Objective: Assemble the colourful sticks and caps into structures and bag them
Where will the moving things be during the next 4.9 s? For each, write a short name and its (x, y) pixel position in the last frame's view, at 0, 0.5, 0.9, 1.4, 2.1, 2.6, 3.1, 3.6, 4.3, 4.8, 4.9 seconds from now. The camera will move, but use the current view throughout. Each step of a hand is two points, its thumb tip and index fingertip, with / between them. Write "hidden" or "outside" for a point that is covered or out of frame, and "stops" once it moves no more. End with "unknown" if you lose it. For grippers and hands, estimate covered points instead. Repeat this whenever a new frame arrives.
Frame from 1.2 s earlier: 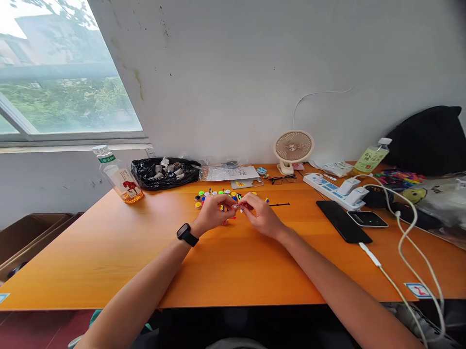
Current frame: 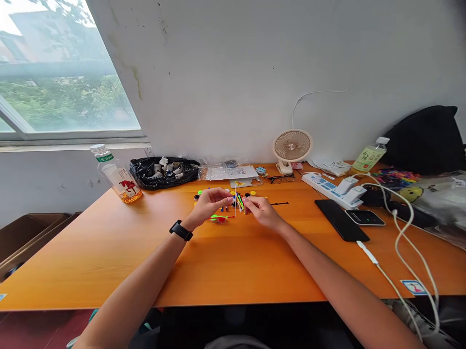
white plastic stick: (235, 201) (239, 204) (238, 205) (239, 210) (237, 204) (236, 227) (238, 215) (233, 219) stops
white round cap: (234, 202) (235, 203) (237, 205) (238, 205) (238, 205) (238, 227) (236, 216) (234, 220) (230, 223) hidden hidden
left hand: (234, 200)/(232, 198) (235, 202)/(234, 201) (236, 205)/(235, 203) (236, 204)/(236, 203) (238, 207)/(236, 205) (225, 218)/(224, 221) (238, 221)/(233, 219) (233, 223)/(237, 220) (229, 224)/(228, 224) stops
right hand: (243, 198)/(248, 214) (239, 204)/(245, 211) (238, 206)/(244, 213) (239, 206)/(239, 201) (238, 207)/(237, 206) (238, 227)/(236, 229) (239, 216)/(234, 211) (257, 203)/(251, 202) (263, 205)/(262, 206) (264, 202)/(262, 205) (264, 200)/(261, 203)

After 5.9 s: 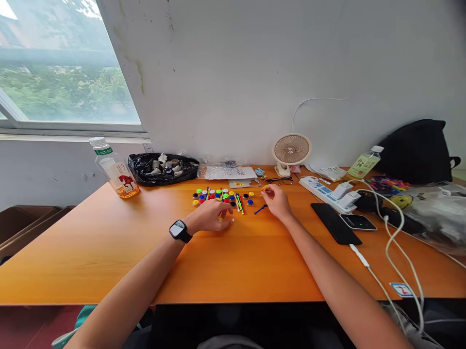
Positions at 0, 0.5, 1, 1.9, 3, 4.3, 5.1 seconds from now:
yellow plastic stick: (264, 192) (262, 194) (262, 192) (258, 209) (246, 191) (241, 201) (242, 203)
yellow round cap: (251, 194) (251, 194) (252, 194) (255, 214) hidden hidden hidden
left hand: (231, 222)/(232, 217) (231, 221)/(231, 219) (255, 248)/(253, 248) (252, 225)/(247, 223) (244, 210)/(246, 207) (240, 206)/(238, 199) (241, 205)/(242, 204)
right hand: (263, 192)/(262, 193) (256, 194)/(258, 194) (257, 191)/(259, 191) (259, 201)/(259, 208) (251, 196)/(245, 193) (241, 203)/(240, 204) (244, 201)/(243, 201)

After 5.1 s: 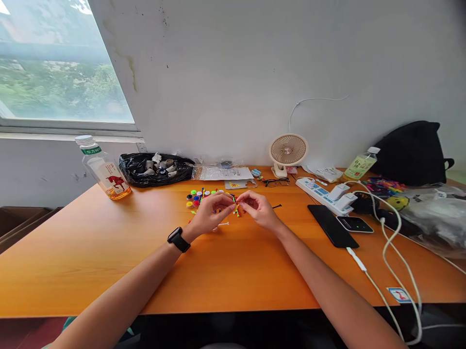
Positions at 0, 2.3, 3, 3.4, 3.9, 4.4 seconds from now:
yellow plastic stick: (236, 206) hidden hidden (230, 219) hidden hidden
blue plastic stick: (261, 218) (261, 218) (262, 218) (259, 219) (258, 217) (253, 206)
left hand: (236, 207)/(236, 206) (234, 218)/(239, 217) (233, 218)/(228, 220) (235, 223)/(232, 224) (236, 220)/(233, 224) (244, 229)/(243, 233)
right hand: (239, 203)/(238, 203) (204, 292)/(209, 297) (262, 207)/(263, 212) (261, 212)/(260, 217) (262, 210)/(260, 214) (260, 205)/(258, 207)

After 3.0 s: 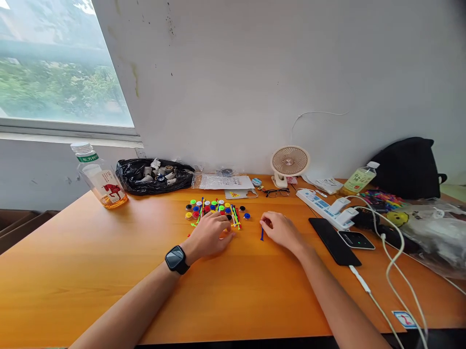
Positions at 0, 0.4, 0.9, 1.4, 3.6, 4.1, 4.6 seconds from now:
blue plastic stick: (262, 233) (260, 233) (259, 231) (254, 220) (244, 213) (244, 214) (247, 220)
left hand: (234, 235)/(229, 236) (236, 240)/(232, 241) (237, 237)/(234, 241) (246, 248)/(244, 251) unknown
right hand: (263, 222)/(264, 227) (262, 228)/(261, 232) (263, 225)/(261, 229) (262, 220)/(260, 222) (248, 214)/(240, 212) (247, 216)/(239, 214) (250, 220)/(242, 217)

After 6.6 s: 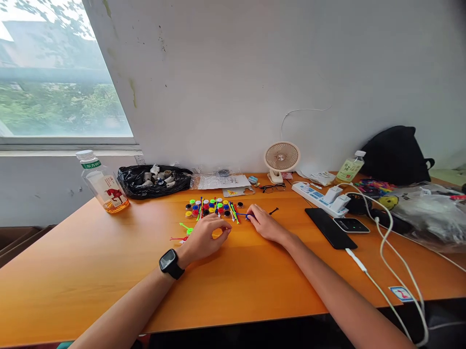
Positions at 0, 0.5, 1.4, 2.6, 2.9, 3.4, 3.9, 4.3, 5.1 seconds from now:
blue plastic stick: (244, 214) (231, 225) (232, 222) (225, 224) (223, 215) (250, 257) (231, 245) (229, 238) (212, 236)
blue round cap: (248, 218) (243, 219) (229, 222) (227, 214) (226, 217) (250, 255) (237, 245) (227, 238) (207, 237)
black plastic stick: (274, 210) (274, 210) (274, 210) (274, 210) (270, 213) (265, 216) (262, 211) (252, 205) (250, 202)
left hand: (228, 230)/(232, 232) (236, 227)/(238, 216) (230, 221)/(233, 220) (226, 216)/(225, 217) (225, 216)/(221, 214) (233, 235)/(238, 227) (237, 269)/(243, 245) (218, 253)/(227, 231) (215, 238)/(217, 235)
right hand: (248, 215)/(248, 217) (236, 227)/(234, 228) (239, 222)/(234, 223) (239, 222)/(238, 220) (252, 213)/(250, 210) (272, 214)/(267, 214) (269, 213)/(268, 215) (257, 210)/(252, 204) (253, 205)/(250, 206)

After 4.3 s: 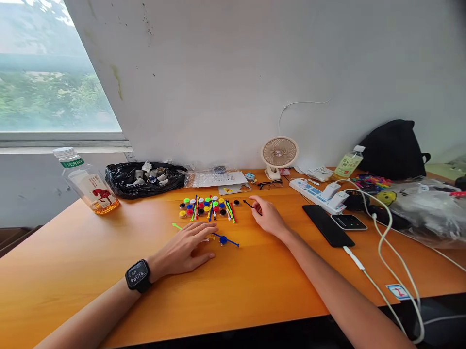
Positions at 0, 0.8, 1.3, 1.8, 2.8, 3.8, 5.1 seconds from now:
white plastic stick: hidden (204, 242) hidden hidden (181, 249) (181, 249) hidden
blue plastic stick: (225, 239) (206, 238) (211, 233) (203, 235) (185, 238) (185, 238) hidden
blue round cap: (223, 239) (202, 239) hidden hidden (189, 236) (189, 236) hidden
black plastic stick: (249, 204) (247, 201) (244, 203) (248, 206) (225, 221) (228, 227) (224, 218)
black round cap: (237, 203) (237, 203) (236, 202) (242, 206) (226, 228) (225, 229) (223, 219)
left hand: (213, 256)/(223, 232) (210, 240)/(213, 236) (212, 235)/(218, 234) (219, 247)/(229, 238) (234, 235)/(230, 225) (230, 232)/(233, 228) (223, 220)/(220, 221)
right hand: (254, 208)/(249, 203) (250, 204)/(247, 205) (250, 206)/(245, 206) (256, 208)/(252, 209) (236, 221)/(233, 222) (232, 225)/(230, 228) (231, 228)/(232, 231)

